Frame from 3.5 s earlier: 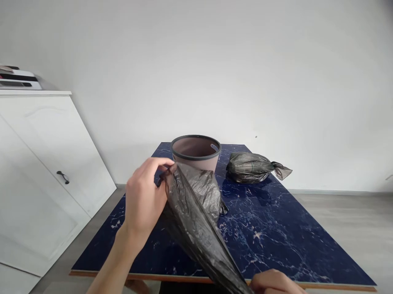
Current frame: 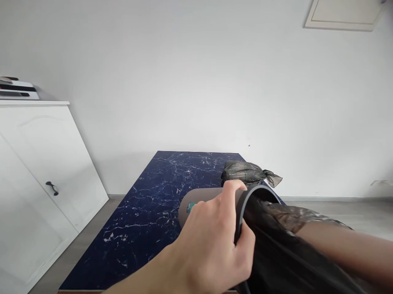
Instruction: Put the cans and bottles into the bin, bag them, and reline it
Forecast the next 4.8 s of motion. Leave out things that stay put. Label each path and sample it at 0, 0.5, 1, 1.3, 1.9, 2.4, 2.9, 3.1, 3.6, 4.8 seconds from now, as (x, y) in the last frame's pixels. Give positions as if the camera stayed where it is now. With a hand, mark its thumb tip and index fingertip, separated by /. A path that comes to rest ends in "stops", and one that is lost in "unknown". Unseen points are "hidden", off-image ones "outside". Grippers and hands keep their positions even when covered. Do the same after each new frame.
taupe waste bin with dark rim: (224, 214) (212, 215) (189, 205) (192, 207) (192, 207) (192, 207) (192, 207) (192, 207) (192, 207) (199, 211)
open black bin liner: hidden hidden hidden (218, 181) (210, 173) (209, 190) (208, 206) (207, 200) (207, 198) (213, 206)
left hand: (242, 222)/(249, 199) (203, 188)/(203, 173) (175, 170)/(171, 163) (170, 161)/(164, 157) (190, 162)/(184, 160) (166, 159)/(156, 165) (154, 165)/(159, 154) (172, 159)/(185, 155) (156, 178)/(172, 162) (162, 201)/(161, 196)

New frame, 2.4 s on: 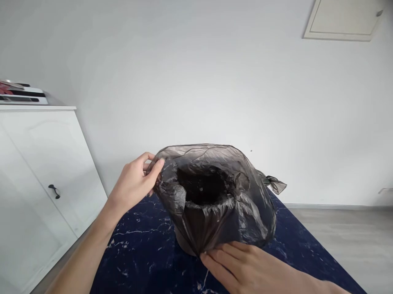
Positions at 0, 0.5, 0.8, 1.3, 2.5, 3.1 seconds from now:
taupe waste bin with dark rim: (200, 212) (200, 212) (200, 212) (200, 212) (204, 219) (283, 214)
open black bin liner: (214, 196) (213, 213) (211, 206) (211, 204) (218, 213) (297, 204)
left hand: (171, 164)/(161, 170) (160, 170)/(165, 159) (177, 164)/(189, 160) (160, 184)/(176, 167) (165, 206)/(164, 201) (166, 210)/(166, 205)
right hand: outside/(200, 259) (226, 199)/(212, 182) (216, 167)/(208, 161) (242, 178)/(226, 166) (234, 224)/(236, 218) (331, 214)/(303, 208)

